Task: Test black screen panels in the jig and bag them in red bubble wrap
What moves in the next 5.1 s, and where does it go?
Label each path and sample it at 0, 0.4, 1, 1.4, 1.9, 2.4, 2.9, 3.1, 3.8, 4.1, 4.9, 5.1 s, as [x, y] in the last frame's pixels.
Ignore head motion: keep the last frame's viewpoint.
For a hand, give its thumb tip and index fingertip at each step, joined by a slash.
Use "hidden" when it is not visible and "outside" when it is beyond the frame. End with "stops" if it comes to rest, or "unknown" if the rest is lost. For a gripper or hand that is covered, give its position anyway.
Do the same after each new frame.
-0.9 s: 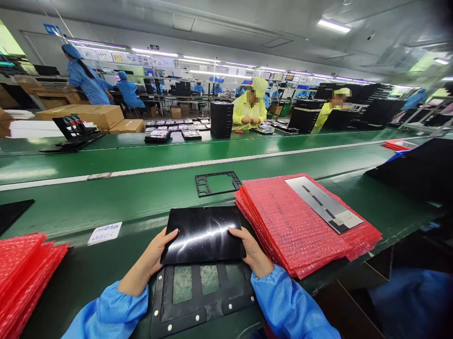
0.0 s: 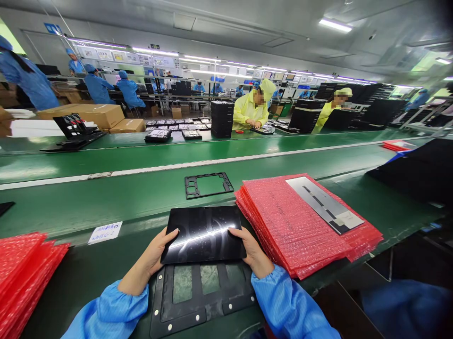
black screen panel: [203, 234] [203, 235] [203, 234] [203, 234] [203, 235] [204, 234] [202, 236] [203, 236] [253, 200] [254, 204] [209, 269] [211, 269]
black plastic frame: [209, 185] [209, 185] [209, 185] [209, 185] [209, 185] [209, 185] [167, 194] [169, 202] [183, 269] [197, 274] hidden hidden
left hand: [180, 230]/[184, 222] [181, 230]/[183, 221] [181, 230]/[183, 220] [180, 230]/[183, 221] [180, 230]/[183, 221] [167, 207]/[177, 213] [156, 190]/[149, 189] unknown
right hand: [230, 229]/[226, 227] [230, 229]/[226, 226] [229, 229]/[226, 227] [230, 229]/[226, 226] [230, 229]/[226, 227] [230, 226]/[225, 223] [232, 228]/[224, 221] [233, 227]/[227, 218] [281, 220]/[274, 213] [284, 224]/[276, 217] [236, 256]/[241, 234] [235, 259]/[240, 237]

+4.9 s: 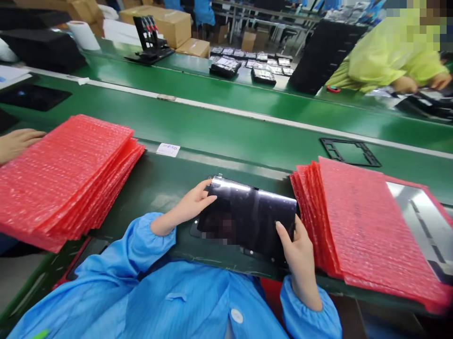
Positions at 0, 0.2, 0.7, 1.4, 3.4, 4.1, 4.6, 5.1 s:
black screen panel: [246, 218] [246, 218] [246, 217] [245, 216] [254, 212] [231, 196] [228, 132] [219, 133]
left hand: [216, 196]/[217, 181] [216, 199]/[217, 188] [215, 199]/[215, 188] [213, 203]/[212, 192] unknown
right hand: [278, 223]/[289, 207] [274, 224]/[285, 209] [273, 224]/[285, 209] [271, 223]/[282, 211] [287, 216]/[295, 201] [286, 229]/[274, 213] [312, 273]/[304, 250] [373, 234]/[384, 224]

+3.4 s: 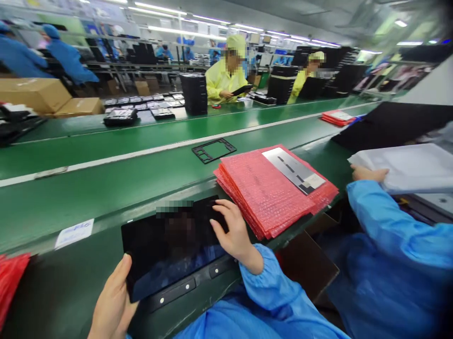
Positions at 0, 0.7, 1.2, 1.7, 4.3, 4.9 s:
black screen panel: [176, 245] [153, 243] [133, 182] [131, 185] outside outside
black screen panel: [292, 169] [292, 169] [292, 169] [292, 169] [192, 223] [198, 213]
black plastic frame: [214, 150] [214, 150] [214, 150] [214, 150] [214, 150] [154, 165]
red bubble wrap sheet: [276, 186] [276, 186] [276, 186] [275, 184] outside outside
right hand: [214, 222]/[212, 207] [220, 232]/[210, 224] [245, 255]/[234, 240] [270, 192]/[272, 181] [206, 224]/[191, 237] [217, 210]/[217, 203]

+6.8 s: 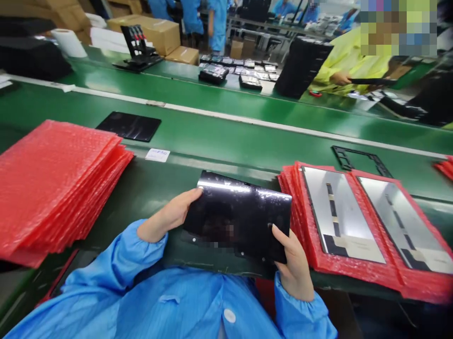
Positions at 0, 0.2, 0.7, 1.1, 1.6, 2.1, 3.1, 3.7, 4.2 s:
black screen panel: [239, 215] [228, 213] [226, 216] [226, 216] [230, 214] [234, 213] [274, 220] [396, 256] [302, 209]
left hand: [202, 189]/[216, 193] [206, 201]/[207, 185] [206, 207]/[204, 194] [206, 206]/[204, 193] [204, 209]/[203, 197] [203, 205]/[202, 197] [206, 220]/[202, 193] [205, 209]/[207, 202] [182, 192]/[187, 182]
right hand: [272, 228]/[271, 214] [263, 223]/[277, 208] [262, 227]/[277, 211] [261, 227]/[277, 212] [260, 227]/[276, 214] [258, 227]/[264, 212] [236, 218]/[244, 199] [249, 200]/[247, 194] [272, 232]/[270, 214]

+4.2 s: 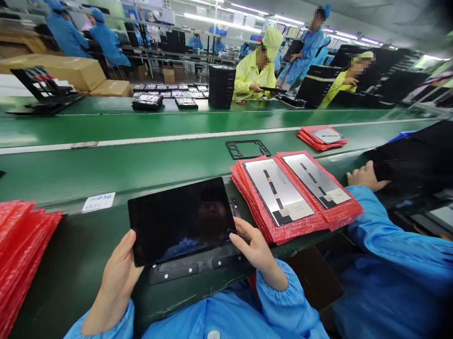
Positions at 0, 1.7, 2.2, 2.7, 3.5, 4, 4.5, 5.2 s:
black screen panel: [183, 220] [156, 163] [47, 183] stops
black screen panel: [277, 190] [274, 188] [284, 183] [197, 225] [188, 214] [192, 208] [198, 204] [219, 178]
black plastic frame: [248, 149] [248, 149] [248, 149] [248, 149] [248, 149] [210, 152] [205, 177] [193, 237]
left hand: [137, 233]/[142, 220] [136, 154]/[129, 153] [167, 195]/[165, 189] [162, 207]/[166, 197] [188, 152]/[188, 159] [197, 151]/[193, 147] unknown
right hand: [232, 232]/[227, 216] [293, 201]/[306, 207] [316, 188]/[315, 190] [241, 218]/[228, 225] [230, 206]/[222, 200] [235, 203]/[228, 197] [236, 204]/[228, 198] [251, 195]/[244, 193]

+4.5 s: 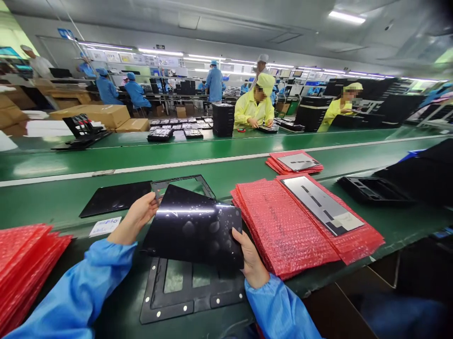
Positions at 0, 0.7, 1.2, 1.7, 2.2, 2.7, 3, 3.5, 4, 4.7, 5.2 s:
black screen panel: [196, 229] [217, 202] [199, 260] [200, 262] [200, 262] [203, 262] [199, 265] [196, 264] [195, 264] [188, 264] [176, 247]
black plastic frame: [203, 201] [183, 264] hidden hidden hidden hidden hidden hidden hidden hidden hidden
right hand: [232, 229]/[226, 223] [247, 220]/[241, 218] [227, 250]/[226, 237] [224, 255]/[234, 233] [225, 256]/[236, 233] [227, 256]/[236, 237] [226, 258]/[232, 240] [229, 279]/[227, 244] [212, 265]/[214, 242] [210, 236]/[206, 227] [222, 265]/[218, 247]

